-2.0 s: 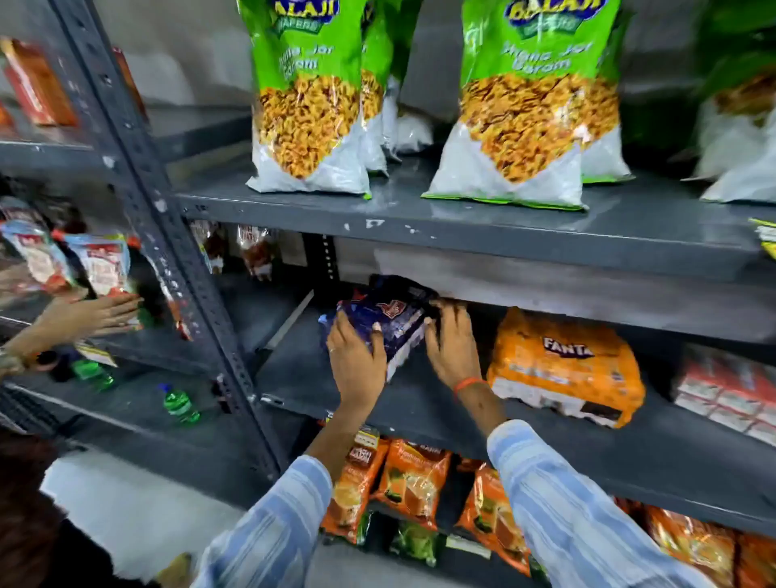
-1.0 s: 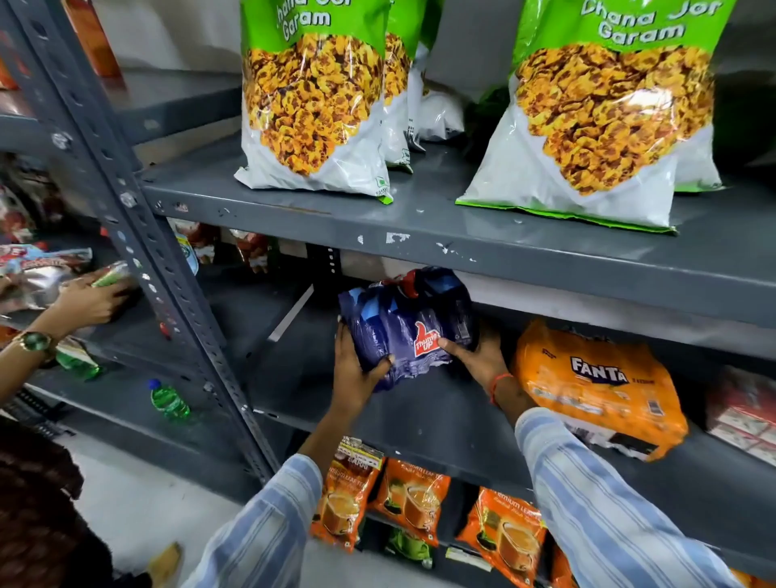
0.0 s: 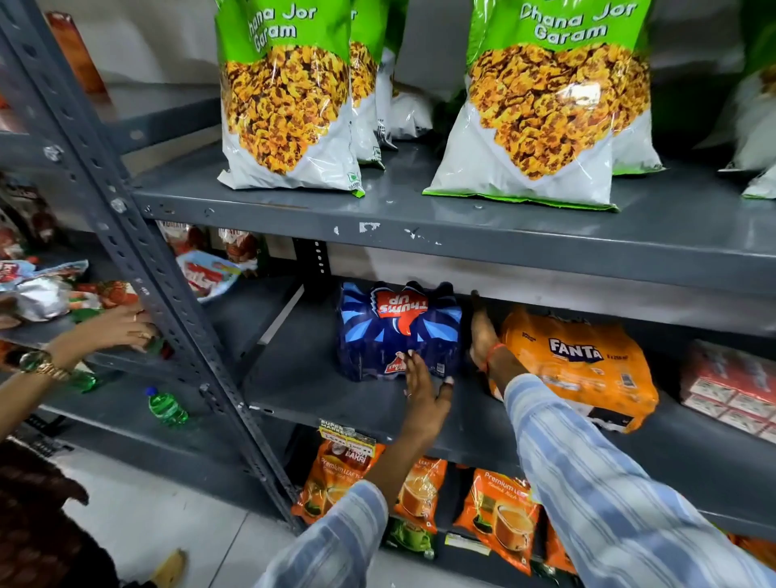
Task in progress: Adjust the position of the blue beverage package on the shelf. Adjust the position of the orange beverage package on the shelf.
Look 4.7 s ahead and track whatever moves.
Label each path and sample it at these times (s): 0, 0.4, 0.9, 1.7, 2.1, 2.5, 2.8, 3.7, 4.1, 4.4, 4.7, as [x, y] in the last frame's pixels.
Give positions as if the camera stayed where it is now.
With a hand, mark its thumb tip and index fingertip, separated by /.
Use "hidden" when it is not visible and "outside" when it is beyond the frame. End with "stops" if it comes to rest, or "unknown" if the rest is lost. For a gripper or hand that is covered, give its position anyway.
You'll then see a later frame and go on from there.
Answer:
blue Thums Up bottle pack: [399, 331] [402, 329] [398, 327] [388, 334] [376, 353] [373, 360] stops
orange Fanta bottle pack: [577, 367] [577, 367] [577, 367] [577, 367] [577, 367] [577, 367] [577, 367] [575, 360] [571, 379] [579, 381] [599, 377]
left hand: [451, 380]/[414, 350] [421, 348]/[390, 343] [396, 342]/[351, 348] [349, 348]/[337, 334] [335, 358]/[323, 344] [331, 362]/[313, 345] [387, 348]/[331, 314] [557, 392]/[501, 363] [568, 412]/[502, 388] [703, 450]/[600, 411] [651, 412]/[539, 381]
right hand: [479, 314]/[456, 321] [476, 323]/[466, 338] [455, 358]/[414, 372] [464, 368]/[460, 372] [441, 334]/[431, 338] [443, 347]/[437, 344] [457, 331]/[474, 311] [628, 399]/[634, 382] [667, 384]/[650, 375] [718, 357]/[653, 366] [710, 400]/[644, 424]

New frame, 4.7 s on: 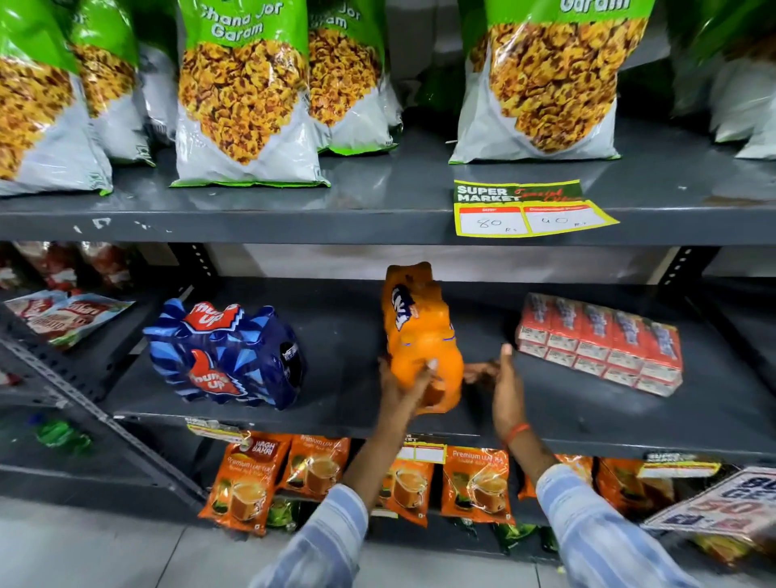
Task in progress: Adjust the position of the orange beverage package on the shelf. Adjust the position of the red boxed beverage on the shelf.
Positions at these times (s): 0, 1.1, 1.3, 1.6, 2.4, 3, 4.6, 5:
orange Fanta bottle pack: [420, 337] [385, 358] [379, 361] [368, 363] [360, 366] stops
red Maaza juice carton pack: [600, 343] [600, 343] [600, 343] [600, 343] [600, 343] [561, 341] [521, 359] [514, 368]

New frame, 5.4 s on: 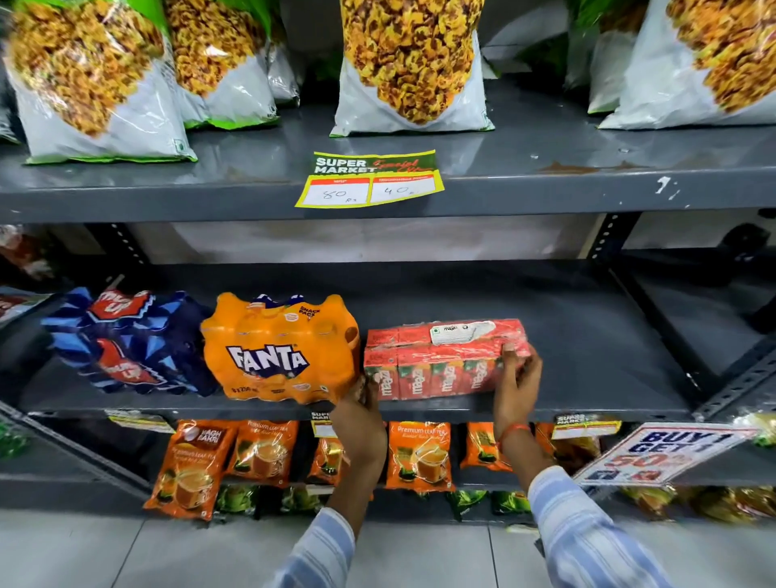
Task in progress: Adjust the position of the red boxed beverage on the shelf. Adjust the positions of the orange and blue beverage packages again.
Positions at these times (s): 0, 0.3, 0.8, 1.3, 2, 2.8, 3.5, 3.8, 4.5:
orange Fanta bottle pack: [281, 348] [281, 348] [281, 348] [281, 348] [281, 348] [282, 348] [321, 347] [319, 347] [298, 351]
red Maaza juice carton pack: [445, 359] [443, 365] [445, 363] [505, 362] stops
left hand: [371, 381]/[368, 386] [369, 382]/[364, 383] [377, 382]/[373, 383] [434, 378]/[428, 374] [428, 370]/[410, 349] [233, 360]/[210, 342] [275, 362]/[254, 349] [274, 358]/[252, 345] [107, 335]/[47, 318]
right hand: [507, 348]/[515, 344] [507, 354]/[517, 347] [515, 357]/[521, 349] [580, 357]/[583, 349] [544, 347]/[577, 331] [325, 342]/[344, 327] [377, 338]/[387, 324] [372, 333]/[392, 319] [154, 330]/[187, 314]

